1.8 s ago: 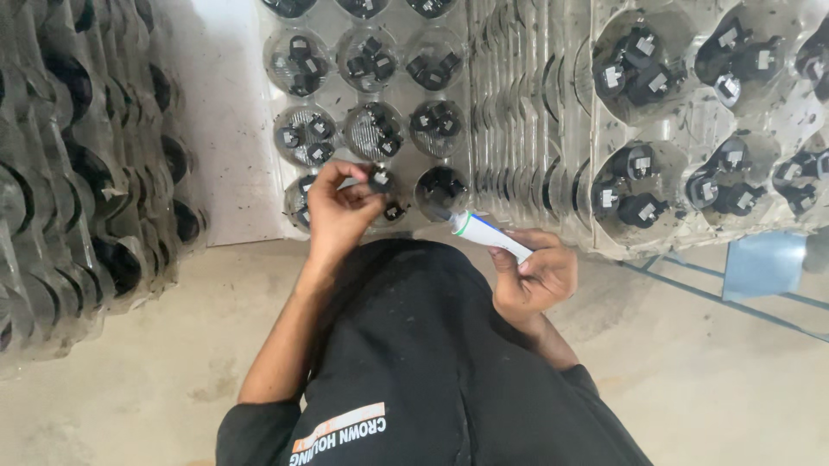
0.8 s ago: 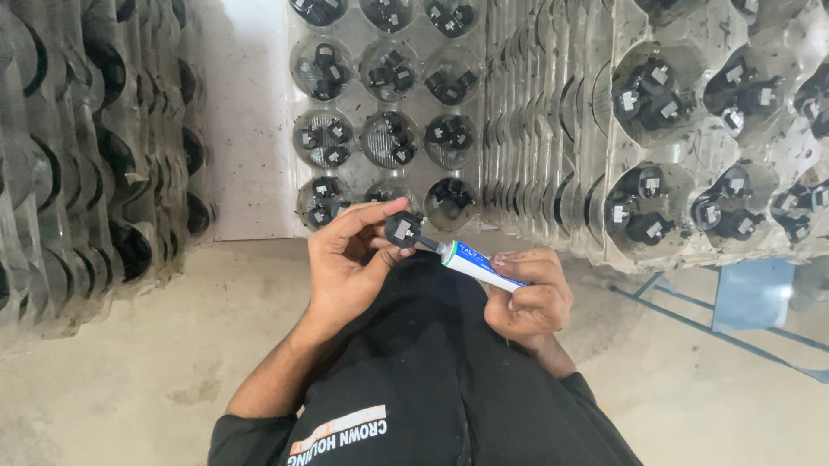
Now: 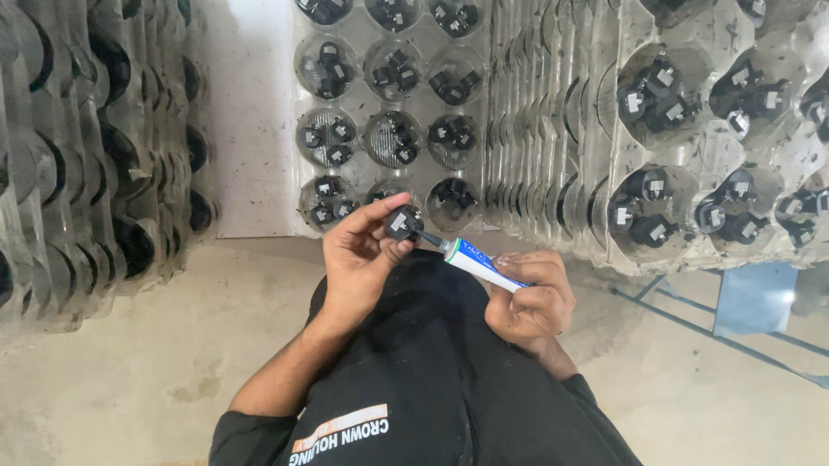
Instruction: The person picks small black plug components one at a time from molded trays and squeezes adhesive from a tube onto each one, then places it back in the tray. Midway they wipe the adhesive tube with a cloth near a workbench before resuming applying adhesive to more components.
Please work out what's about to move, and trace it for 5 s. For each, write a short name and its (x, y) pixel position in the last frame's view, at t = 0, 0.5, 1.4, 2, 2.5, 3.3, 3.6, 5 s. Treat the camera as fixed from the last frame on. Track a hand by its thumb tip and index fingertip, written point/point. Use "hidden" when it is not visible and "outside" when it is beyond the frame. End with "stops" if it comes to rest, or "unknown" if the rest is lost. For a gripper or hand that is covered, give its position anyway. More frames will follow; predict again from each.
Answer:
white and blue adhesive tube: (477, 263) (494, 257) (511, 251) (502, 251) (500, 249) (489, 234) (484, 260) (482, 262)
small black plug component: (403, 223) (432, 235) (403, 182) (396, 191) (410, 190) stops
small black plug component: hidden hidden hidden hidden (397, 127) (399, 186) (412, 219) (419, 222)
left hand: (413, 241)/(404, 197) (425, 250)/(433, 217) (410, 196)/(400, 168) (412, 196)/(396, 183) (383, 140)/(400, 131) (395, 200)/(396, 164) (420, 230)/(411, 194) (426, 238)/(417, 196)
right hand: (501, 261)/(522, 295) (512, 255)/(536, 291) (524, 257)/(550, 287) (510, 260)/(536, 289) (507, 256)/(534, 282) (495, 245)/(531, 258) (495, 259)/(527, 284) (502, 263)/(519, 291)

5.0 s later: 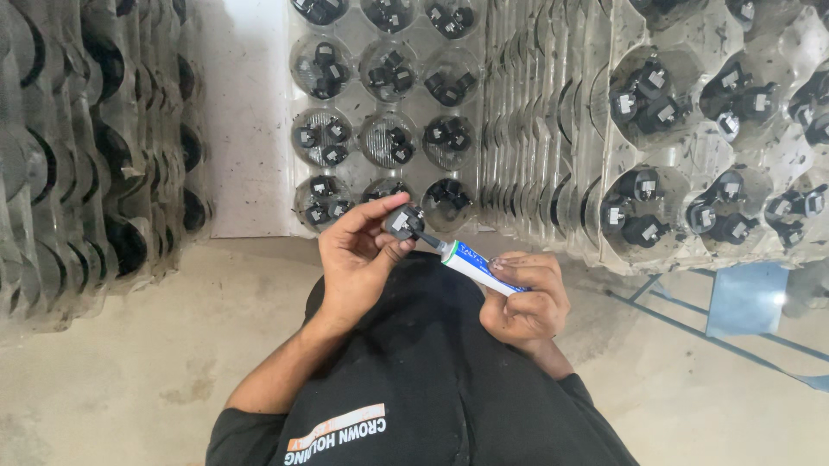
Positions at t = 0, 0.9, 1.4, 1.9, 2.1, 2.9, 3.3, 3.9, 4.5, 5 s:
white and blue adhesive tube: (474, 265) (482, 257) (496, 240) (514, 239) (514, 238) (517, 235) (507, 226) (495, 239) stops
small black plug component: (404, 221) (419, 233) (404, 180) (381, 140) (376, 139) hidden hidden (386, 129) stops
small black plug component: (396, 137) (396, 137) (396, 137) (396, 137) (396, 137) (394, 132) (392, 129) (417, 196) stops
left hand: (413, 239)/(404, 193) (411, 245)/(425, 213) (406, 196)/(400, 163) (384, 152)/(373, 131) (382, 152)/(366, 136) (418, 116)/(402, 90) (398, 145)/(394, 112) (416, 205)/(419, 168) (420, 213)/(424, 165) (417, 215)/(419, 164)
right hand: (495, 266)/(514, 297) (500, 256)/(526, 292) (507, 247)/(533, 280) (522, 249)/(550, 279) (521, 248)/(550, 278) (523, 247)/(547, 275) (514, 238)/(541, 261) (508, 236)/(533, 272) (515, 244)/(535, 273) (512, 242)/(533, 274)

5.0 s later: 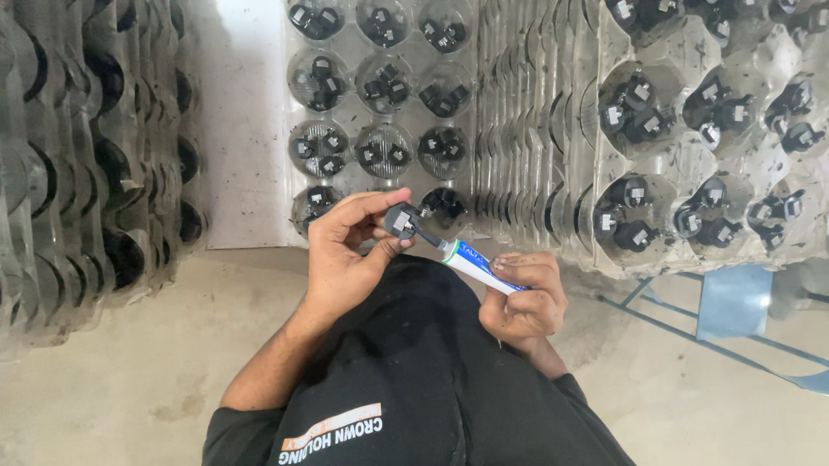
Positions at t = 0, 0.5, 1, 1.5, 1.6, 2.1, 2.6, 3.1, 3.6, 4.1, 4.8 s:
white and blue adhesive tube: (474, 264) (473, 258) (480, 257) (481, 257) (480, 258) (503, 245) (505, 251) (503, 245) (497, 241) (495, 240) (481, 248)
small black plug component: (402, 220) (412, 222) (422, 231) (417, 230) (417, 231) (365, 137) (391, 130) hidden hidden hidden (392, 123)
small black plug component: (398, 155) (398, 155) (398, 155) (398, 155) (398, 155) (398, 155) (398, 155) (398, 155) (398, 155) (399, 176) (401, 208)
left hand: (403, 240)/(404, 193) (418, 238)/(416, 199) (412, 246)/(424, 214) (407, 242)/(430, 212) (403, 241)/(433, 215) (373, 151)/(365, 121) (378, 135)/(389, 122) (378, 126)/(382, 127) (374, 125)/(369, 129) (402, 153)/(401, 151) (407, 220)/(397, 187)
right hand: (495, 264)/(516, 296) (489, 259)/(510, 294) (499, 259)/(516, 292) (500, 259)/(517, 292) (500, 260)/(517, 292) (513, 253)/(536, 283) (514, 260)/(536, 289) (512, 254)/(535, 283) (505, 248)/(527, 277) (504, 248)/(525, 276) (486, 249)/(518, 274)

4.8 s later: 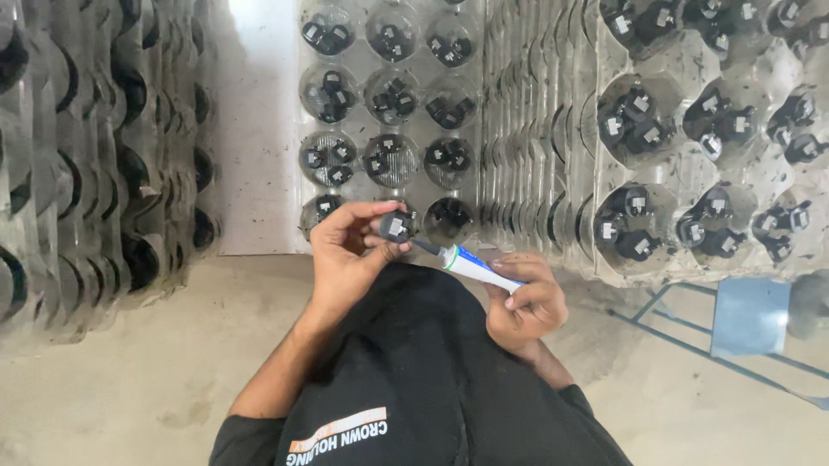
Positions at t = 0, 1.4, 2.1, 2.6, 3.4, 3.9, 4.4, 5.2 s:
white and blue adhesive tube: (477, 268) (471, 277) (477, 271) (478, 268) (505, 255) (493, 254) (499, 256) (508, 258)
small black plug component: (395, 227) (398, 237) (417, 244) (418, 243) (392, 163) (409, 162) stops
left hand: (402, 239)/(392, 206) (406, 254)/(397, 212) (413, 258)/(422, 224) (408, 258)/(424, 227) (390, 174)/(387, 151) (402, 181)/(404, 161) (430, 208)/(431, 205) (422, 212)/(410, 190)
right hand: (482, 269)/(515, 296) (490, 276)/(511, 309) (491, 269)/(515, 306) (494, 265)/(517, 304) (512, 263)/(539, 289) (502, 264)/(526, 291) (505, 268)/(527, 295) (514, 269)/(538, 295)

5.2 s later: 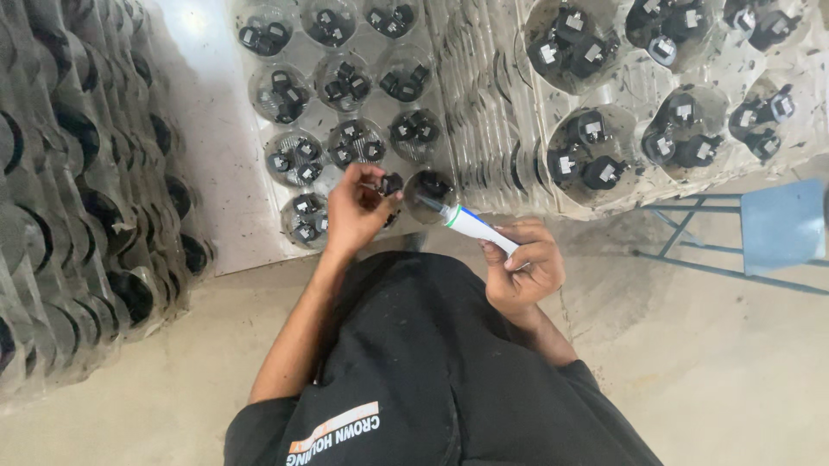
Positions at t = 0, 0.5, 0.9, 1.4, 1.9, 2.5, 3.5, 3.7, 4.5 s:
white and blue adhesive tube: (477, 229) (464, 244) (463, 255) (449, 262) (451, 259) (448, 256) (458, 252) (459, 254) (522, 251)
small black plug component: (390, 184) (364, 224) (364, 233) (366, 236) (372, 231) (373, 223) (394, 236) (394, 238) (408, 204)
left hand: (396, 201)/(380, 182) (388, 238)/(362, 196) (374, 249)/(359, 209) (371, 245)/(361, 208) (380, 247)/(367, 204) (386, 239)/(370, 196) (379, 249)/(406, 217) (376, 249)/(411, 219) (414, 214)/(405, 192)
right hand: (485, 238)/(513, 259) (470, 248)/(506, 268) (471, 258)/(507, 283) (456, 261)/(490, 287) (466, 254)/(494, 284) (464, 253)/(493, 281) (477, 250)/(503, 280) (473, 251)/(503, 282) (528, 259)/(561, 288)

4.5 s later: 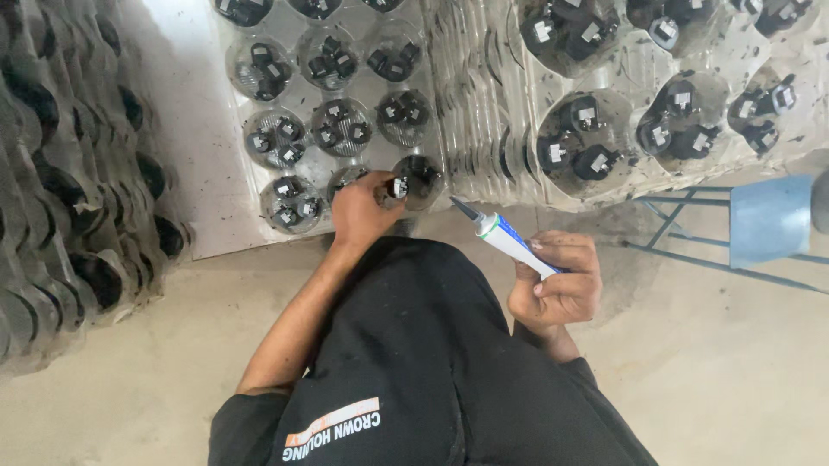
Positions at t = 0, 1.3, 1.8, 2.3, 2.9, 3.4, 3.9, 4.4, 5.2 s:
white and blue adhesive tube: (508, 242) (539, 243) (541, 238) (536, 236) (545, 229) (546, 243) (580, 303) (674, 316) (787, 245)
left hand: (400, 201)/(391, 178) (412, 179)/(405, 176) (411, 173)/(403, 165) (411, 188)/(412, 175) (375, 193)/(374, 192) (406, 231)/(394, 229) (475, 310)/(465, 291) (590, 270)/(573, 259) (680, 120)/(684, 109)
right hand: (514, 250)/(547, 281) (548, 250)/(576, 273) (547, 246)/(576, 268) (541, 243)/(570, 265) (550, 237)/(578, 259) (556, 254)/(579, 273) (586, 315)/(602, 339) (680, 325)/(688, 350) (787, 253)/(804, 273)

